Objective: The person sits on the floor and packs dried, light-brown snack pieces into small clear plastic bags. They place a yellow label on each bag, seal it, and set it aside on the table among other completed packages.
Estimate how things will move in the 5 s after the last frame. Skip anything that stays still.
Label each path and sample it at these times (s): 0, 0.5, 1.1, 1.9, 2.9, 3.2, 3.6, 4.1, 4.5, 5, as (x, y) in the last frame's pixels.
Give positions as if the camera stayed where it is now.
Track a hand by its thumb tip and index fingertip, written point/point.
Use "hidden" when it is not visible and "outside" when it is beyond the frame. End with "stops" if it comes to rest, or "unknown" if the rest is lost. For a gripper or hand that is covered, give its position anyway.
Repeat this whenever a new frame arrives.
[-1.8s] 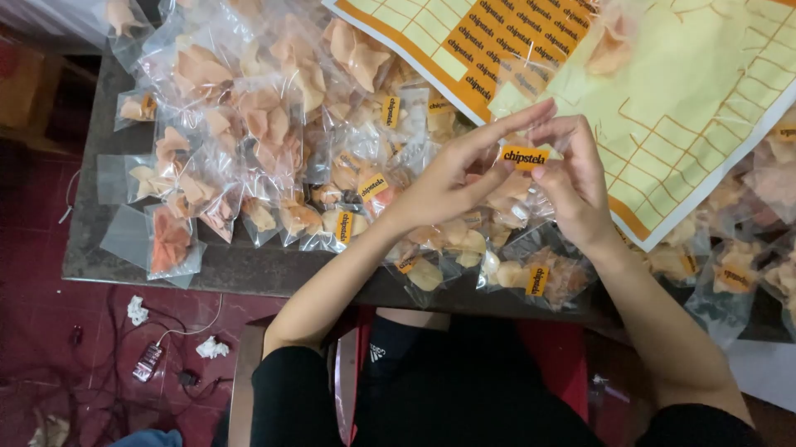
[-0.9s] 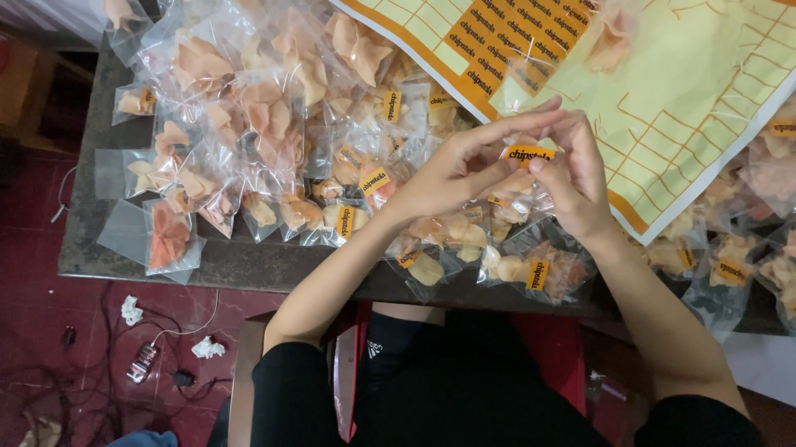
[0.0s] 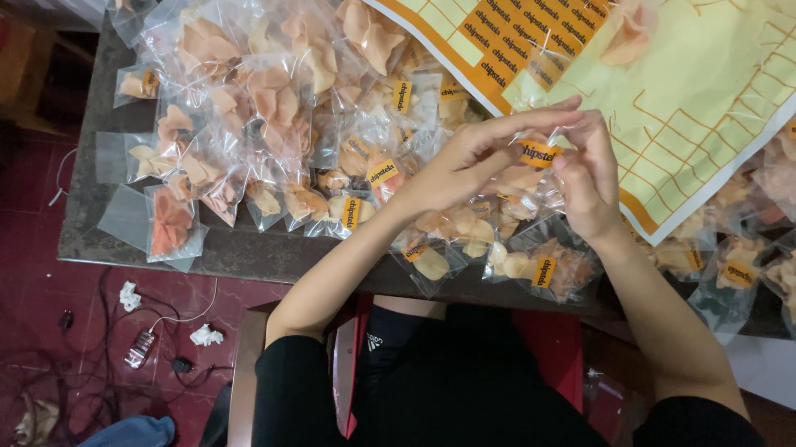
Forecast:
left hand: (529, 145)/(579, 112) (533, 144)/(574, 119) (518, 138)/(570, 115) (530, 143)/(575, 119) (534, 153)/(569, 138) (537, 149)/(572, 135) (533, 156)/(578, 137) (528, 174)/(578, 139) (532, 167)/(572, 137) (532, 160)/(568, 141)
right hand: (559, 159)/(555, 134) (558, 151)/(551, 126) (553, 155)/(547, 136) (552, 146)/(545, 131) (535, 164)/(542, 128) (532, 166)/(542, 131) (545, 159)/(546, 134) (551, 153)/(542, 143) (543, 156)/(537, 126) (534, 172)/(533, 134)

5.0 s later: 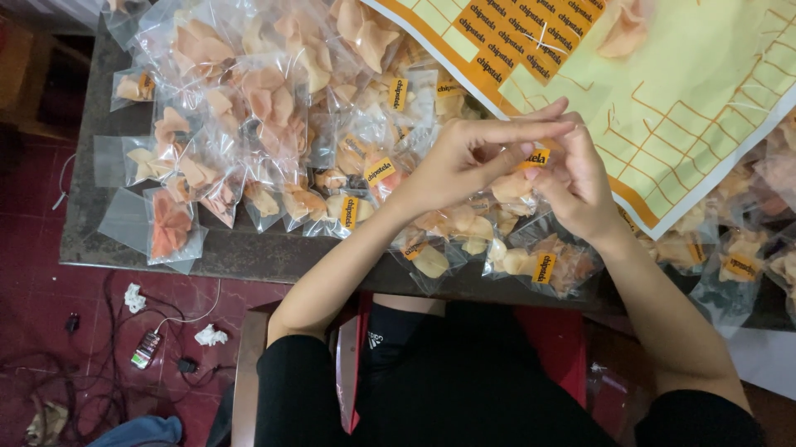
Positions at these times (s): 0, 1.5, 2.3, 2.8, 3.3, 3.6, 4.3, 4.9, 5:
left hand: (528, 154)/(563, 134) (518, 157)/(563, 128) stops

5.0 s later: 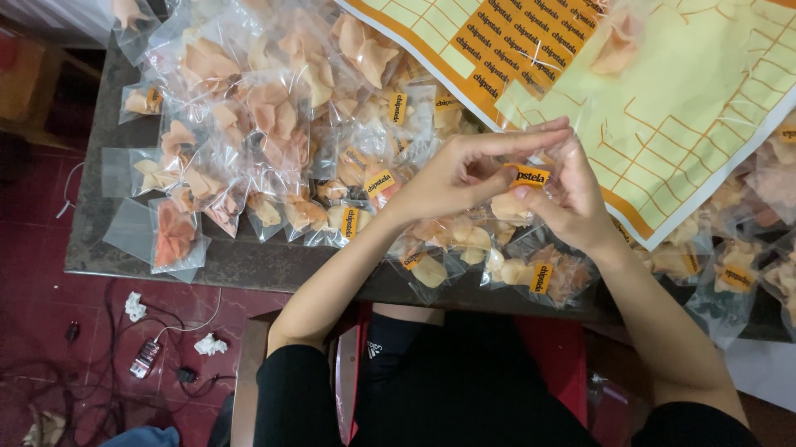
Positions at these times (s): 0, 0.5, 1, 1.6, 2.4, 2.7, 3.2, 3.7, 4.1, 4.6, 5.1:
labeled clear bag of pale chips: (522, 186) (523, 186) (525, 186) (524, 186) (524, 187) (523, 186) (523, 185) (521, 187) (521, 189) (543, 161) (692, 77)
left hand: (516, 172)/(558, 139) (516, 172)/(558, 143) (515, 172)/(561, 143) (515, 172)/(559, 144) (521, 184)/(565, 147) (527, 186)/(566, 146) (529, 186)/(564, 147) (526, 186)/(562, 146) (524, 187)/(558, 145) (530, 185)/(559, 131) (535, 168)/(566, 138)
right hand: (521, 183)/(531, 148) (513, 192)/(523, 150) (514, 195)/(527, 152) (514, 194)/(527, 152) (538, 185)/(531, 147) (525, 184)/(525, 151) (527, 182)/(526, 140) (531, 185)/(528, 152) (538, 187)/(531, 142) (546, 150)/(542, 129) (722, 65)/(710, 45)

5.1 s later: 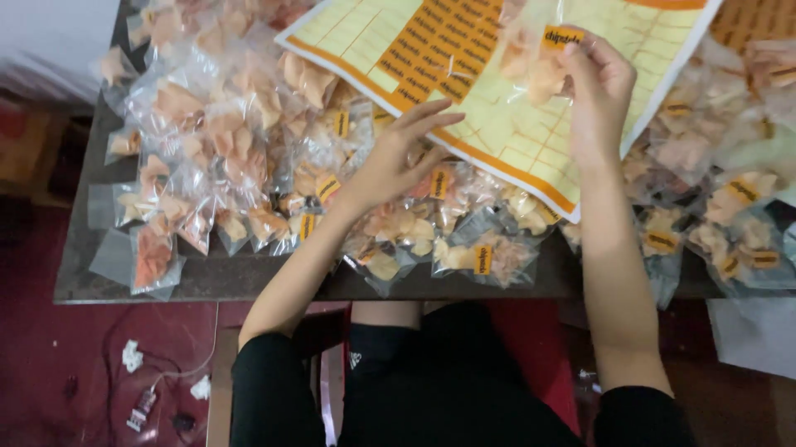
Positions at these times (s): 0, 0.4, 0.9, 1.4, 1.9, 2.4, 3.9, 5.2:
labeled clear bag of pale chips: (551, 60) (625, 36) (659, 26) (749, 21) hidden hidden hidden hidden
labeled clear bag of pinkish chips: (517, 52) (517, 52) outside (606, 7) hidden hidden hidden hidden
yellow and orange sticker sheet: (504, 75) (504, 75) (504, 75) (504, 75) (504, 75) (504, 75) (485, 66) (491, 81)
left hand: (444, 148)/(461, 119) (500, 82)/(521, 30) outside (599, 36)/outside (705, 46)/outside (569, 61)/(593, 9) (419, 121)/(401, 78) (429, 143)/(434, 99)
right hand: (567, 46)/(559, 33) (638, 34)/outside (668, 30)/outside (760, 33)/outside (787, 38)/outside (640, 39)/(687, 0) (437, 149)/(433, 121) (437, 131)/(439, 124)

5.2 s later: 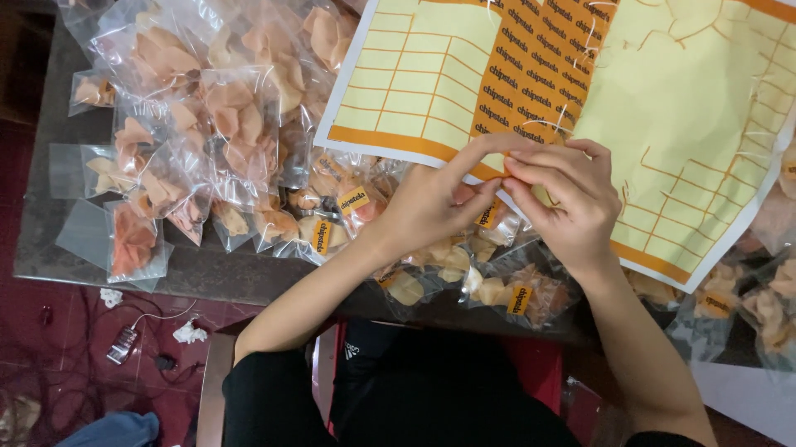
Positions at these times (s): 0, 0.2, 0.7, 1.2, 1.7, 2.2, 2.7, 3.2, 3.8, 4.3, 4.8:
left hand: (491, 191)/(517, 145) (493, 190)/(519, 154) (494, 189)/(516, 139) (489, 187)/(514, 134) (491, 184)/(515, 129) (482, 184)/(504, 128) (475, 186)/(494, 130) stops
right hand: (502, 172)/(509, 167) (505, 173)/(510, 172) (504, 170)/(502, 167) (485, 186)/(493, 164) (491, 179)/(493, 156) (491, 181)/(497, 174) (500, 179)/(501, 180) (506, 175)/(503, 180) (511, 172)/(504, 173) (500, 173)/(500, 170) (502, 168)/(500, 167)

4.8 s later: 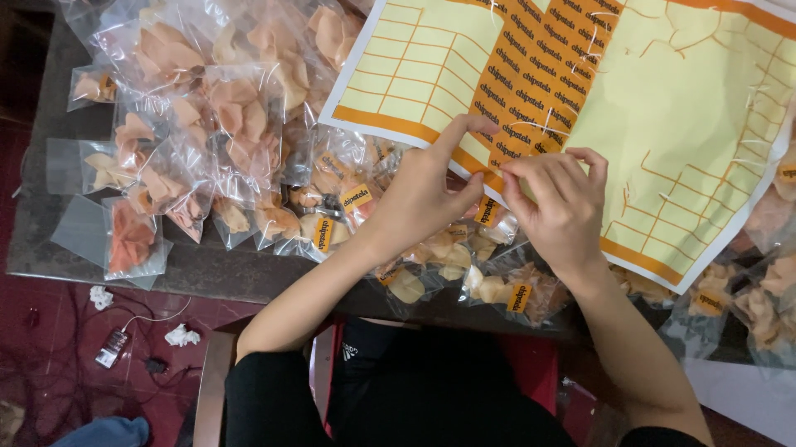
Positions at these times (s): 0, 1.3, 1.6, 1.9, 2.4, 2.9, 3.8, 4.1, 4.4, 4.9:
orange chipstela label: hidden (522, 174) (499, 199) (487, 190) (458, 204) (380, 177) (322, 82) (321, 101) (394, 187) (630, 107)
unlabeled clear bag of chips: hidden hidden hidden hidden hidden hidden (296, 62) (258, 94) (221, 204) (479, 213)
left hand: (485, 183)/(500, 129) (465, 137)/(454, 102) (459, 149)/(457, 155) (442, 148)/(445, 145) (390, 178)/(388, 163) (219, 173)/(222, 161) (319, 90)/(295, 45) (266, 107)/(265, 59) (179, 209)/(150, 136) (428, 251)/(388, 159)
right hand: (505, 168)/(503, 167) (528, 166)/(525, 168) (502, 189)/(499, 193) (494, 200)/(489, 198) (454, 208)/(456, 193) (388, 198)/(370, 170) (330, 98)/(314, 83) (339, 112)/(326, 59) (365, 171)/(387, 93) (511, 164)/(643, 115)

